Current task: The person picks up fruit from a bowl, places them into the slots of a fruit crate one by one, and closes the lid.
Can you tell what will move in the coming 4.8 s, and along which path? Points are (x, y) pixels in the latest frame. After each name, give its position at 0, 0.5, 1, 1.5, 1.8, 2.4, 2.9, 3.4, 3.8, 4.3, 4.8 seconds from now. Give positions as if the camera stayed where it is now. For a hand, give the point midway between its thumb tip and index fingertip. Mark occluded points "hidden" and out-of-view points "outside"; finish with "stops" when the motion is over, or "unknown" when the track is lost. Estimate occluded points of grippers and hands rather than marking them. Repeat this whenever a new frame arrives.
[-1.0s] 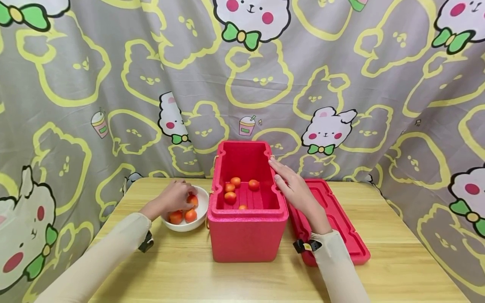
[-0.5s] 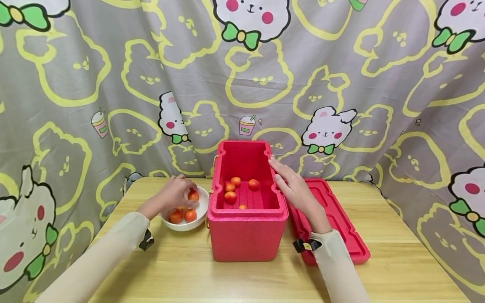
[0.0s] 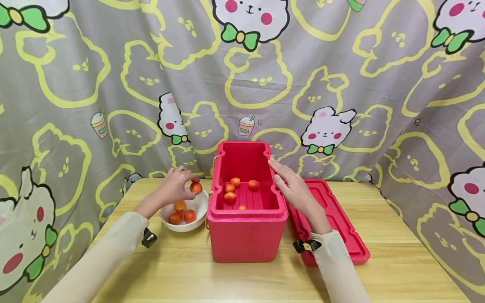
small orange-red fruit: (196, 188) (198, 173) (203, 159) (217, 155) (231, 158) (245, 166) (248, 173) (252, 199) stops
left hand: (196, 190) (198, 174) (204, 160) (218, 154) (231, 158) (244, 168) (247, 174) (246, 176) (240, 171) (223, 167) (204, 174)

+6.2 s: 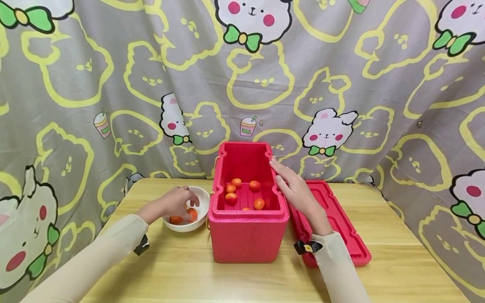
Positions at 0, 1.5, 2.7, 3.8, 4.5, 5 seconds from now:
small orange-red fruit: (192, 214) (193, 201) (206, 155) (242, 165) (237, 204) (237, 204)
left hand: (193, 214) (194, 205) (208, 157) (245, 169) (247, 169) (230, 161)

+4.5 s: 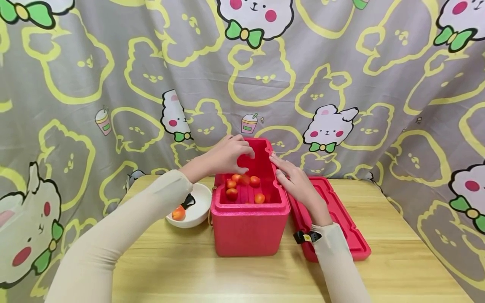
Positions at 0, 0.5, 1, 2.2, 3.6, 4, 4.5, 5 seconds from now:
small yellow-orange fruit: (183, 202) (183, 202) (183, 202) hidden (193, 191) (195, 179) (193, 157) (206, 142)
left hand: (249, 166) (232, 158) (207, 172) (194, 192) (194, 193) (195, 180) (192, 158) (205, 143)

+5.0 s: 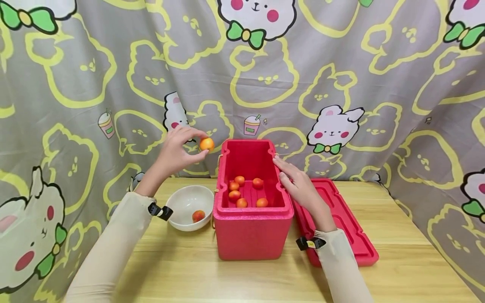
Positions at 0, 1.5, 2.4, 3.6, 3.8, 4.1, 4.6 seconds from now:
small yellow-orange fruit: (207, 145) (248, 165) hidden hidden hidden hidden hidden
left hand: (207, 145) (249, 165) (248, 165) (203, 192) (200, 203) (194, 214) (194, 220)

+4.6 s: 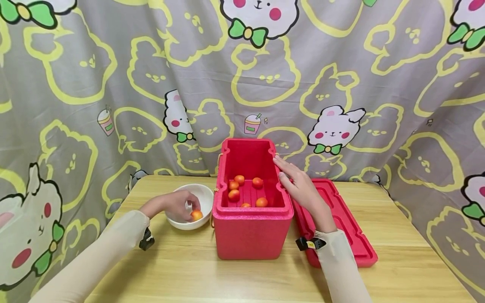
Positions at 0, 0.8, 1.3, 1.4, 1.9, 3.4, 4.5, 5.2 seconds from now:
small orange-red fruit: (196, 215) (199, 181) (212, 153) (218, 151) (241, 154) (245, 200) stops
left hand: (193, 219) (197, 185) (210, 156) (215, 154) (239, 155) (245, 143) (311, 194) (306, 209)

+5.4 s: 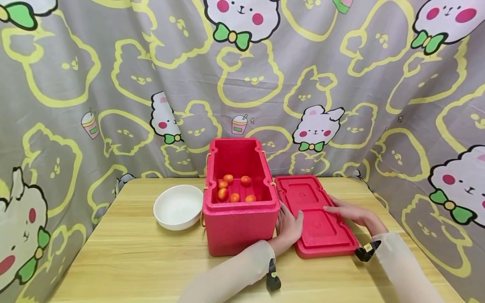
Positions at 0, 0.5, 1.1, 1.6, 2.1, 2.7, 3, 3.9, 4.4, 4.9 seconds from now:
red foam crate lid: (314, 212) (314, 210) (321, 181) (321, 145) (278, 124) (245, 115) (244, 113) (245, 115) (243, 143) (238, 159)
left hand: (291, 207) (293, 206) (306, 185) (303, 155) (250, 125) (214, 116) (212, 112) (200, 115) (207, 132) (205, 153)
right hand: (326, 202) (328, 202) (342, 174) (345, 141) (308, 120) (279, 108) (280, 111) (284, 114) (274, 132) (265, 152)

